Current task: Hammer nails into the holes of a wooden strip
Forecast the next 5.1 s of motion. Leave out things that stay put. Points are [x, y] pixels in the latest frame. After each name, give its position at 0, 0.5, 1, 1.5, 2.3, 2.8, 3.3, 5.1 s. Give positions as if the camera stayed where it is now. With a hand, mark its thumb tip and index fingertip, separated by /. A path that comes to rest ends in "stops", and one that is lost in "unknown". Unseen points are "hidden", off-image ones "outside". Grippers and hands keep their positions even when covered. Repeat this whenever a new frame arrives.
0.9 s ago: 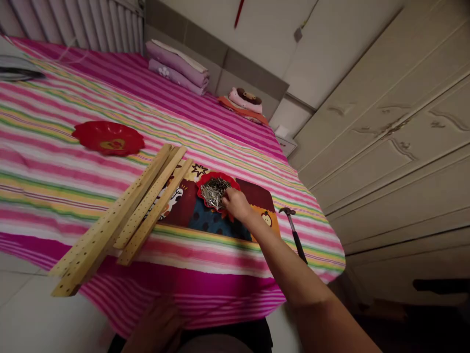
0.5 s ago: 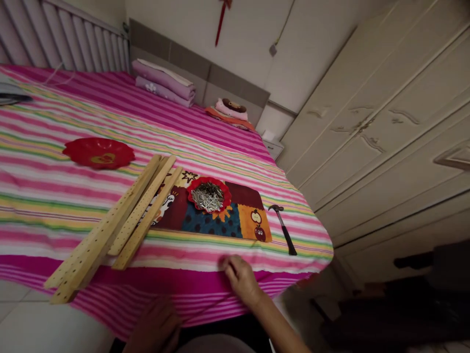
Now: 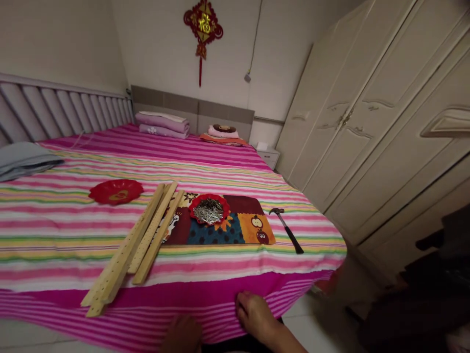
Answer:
bundle of wooden strips: [138, 237] [138, 237] [138, 237] [138, 237] [138, 237] [138, 237] [138, 237] [146, 231]
right hand: [244, 307]/[238, 311] [251, 235]/[250, 228] [253, 242]/[253, 231] [259, 248]/[258, 234] [282, 175]/[258, 190] [273, 187]/[264, 207] [261, 195]/[255, 213] [135, 268]/[133, 264]

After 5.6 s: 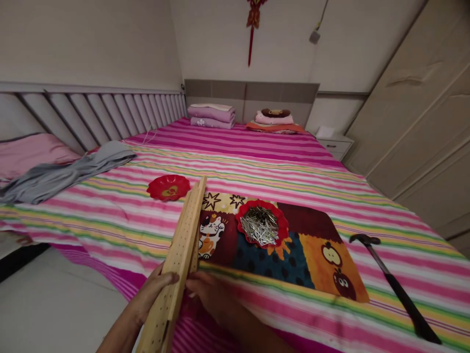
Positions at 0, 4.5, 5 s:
wooden strip with holes: [194, 257] [222, 192] [222, 192]
bundle of wooden strips: [178, 260] [279, 173] [275, 183]
left hand: [180, 274]/[182, 265] [265, 175]/[264, 173] [212, 215]/[203, 219]

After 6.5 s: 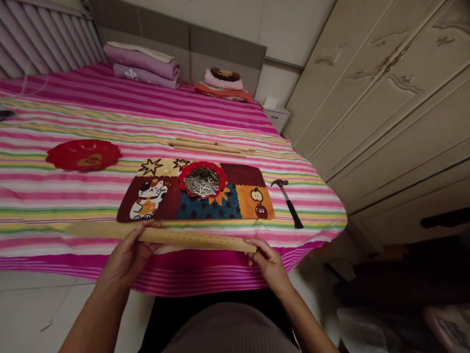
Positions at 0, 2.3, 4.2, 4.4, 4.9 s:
wooden strip with holes: [166, 235] [195, 247] [196, 205] stops
left hand: [149, 226]/[154, 221] [152, 243]/[146, 244] [181, 217]/[178, 213] [196, 214]/[194, 210] [195, 195]/[194, 194]
right hand: [250, 252]/[246, 241] [294, 246]/[302, 240] [264, 220]/[259, 213] [256, 215]/[254, 209] [256, 216]/[252, 209]

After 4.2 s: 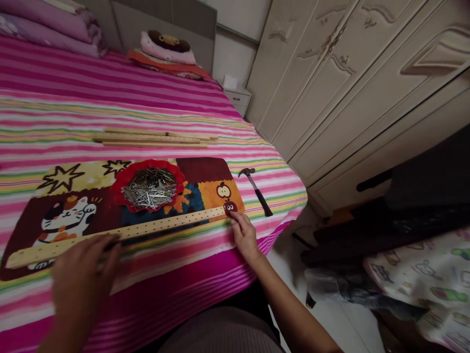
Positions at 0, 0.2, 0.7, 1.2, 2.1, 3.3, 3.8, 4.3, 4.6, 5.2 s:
claw hammer with black handle: [258, 191] [258, 191] [258, 191] [258, 191] [265, 245] [254, 235] [258, 260] [255, 260] [255, 261] [251, 259]
wooden strip with holes: [134, 231] [137, 232] [134, 227] [143, 226] stops
small metal nail: hidden hidden hidden [151, 196] [217, 207] [219, 209] hidden hidden hidden hidden
small metal nail: hidden hidden hidden hidden hidden hidden hidden hidden [154, 198] [173, 209]
left hand: [121, 246]/[118, 241] [145, 235]/[144, 228] [140, 212]/[140, 209] [150, 192]/[148, 198] [219, 204]/[217, 207] [218, 208]/[220, 210] [164, 197]/[168, 195] [157, 194]/[158, 196] [154, 197]/[157, 197] [169, 212]/[172, 210]
right hand: [233, 221]/[228, 213] [224, 217]/[221, 209] [225, 218]/[219, 210] [239, 205]/[232, 200] [260, 223]/[262, 232] [249, 226]/[243, 210] [255, 246]/[256, 234] [253, 248]/[253, 238] [253, 247]/[254, 237] [248, 245]/[248, 235]

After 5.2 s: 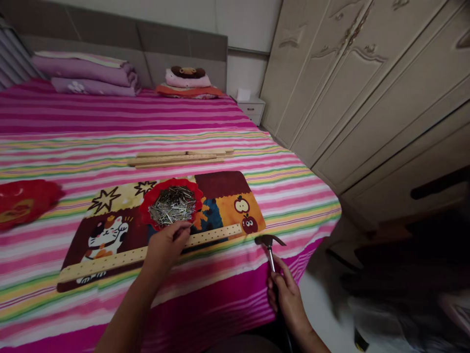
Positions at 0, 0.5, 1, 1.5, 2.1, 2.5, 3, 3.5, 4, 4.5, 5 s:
claw hammer with black handle: [276, 284] [276, 284] [277, 284] [277, 283] [277, 282] [269, 259] [268, 262] [275, 294] [273, 292] stops
small metal nail: [191, 227] [219, 229] [229, 221] [233, 221] [234, 226] [234, 227] [233, 231] hidden hidden hidden hidden
small metal nail: hidden hidden hidden hidden hidden hidden hidden hidden [188, 206] [193, 213] [210, 221]
left hand: [188, 230]/[191, 227] [220, 234]/[220, 229] [229, 222]/[230, 220] [231, 221]/[235, 221] [234, 224]/[236, 227] [232, 226]/[234, 231] [232, 227]/[234, 232] [190, 215]/[196, 212] [185, 208]/[187, 209] [195, 210]/[190, 209] [213, 226]/[209, 219]
right hand: [271, 267]/[271, 254] [271, 268]/[270, 256] [272, 267]/[271, 255] [272, 268]/[271, 256] [273, 266]/[271, 252] [257, 248]/[250, 230] [258, 253]/[249, 233] [270, 282]/[264, 267] [268, 276]/[264, 264] stops

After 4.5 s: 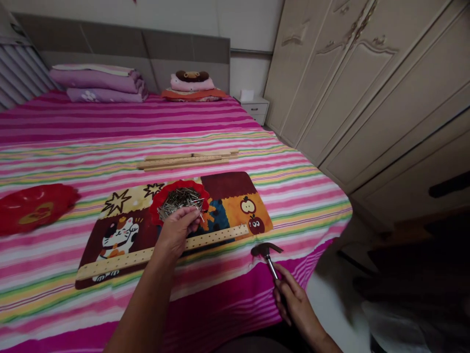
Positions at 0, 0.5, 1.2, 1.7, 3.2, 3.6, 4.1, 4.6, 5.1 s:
small metal nail: [201, 214] [217, 221] [232, 224] [234, 228] hidden hidden hidden hidden hidden
small metal nail: hidden hidden hidden hidden hidden [184, 206] [212, 224] [225, 225] [228, 226]
left hand: [203, 210]/[197, 210] [221, 226]/[216, 219] [232, 224]/[233, 223] [233, 227]/[236, 228] [192, 209]/[194, 211] [186, 205]/[183, 204] [213, 228]/[212, 223] [227, 225]/[225, 222] [228, 227]/[228, 226]

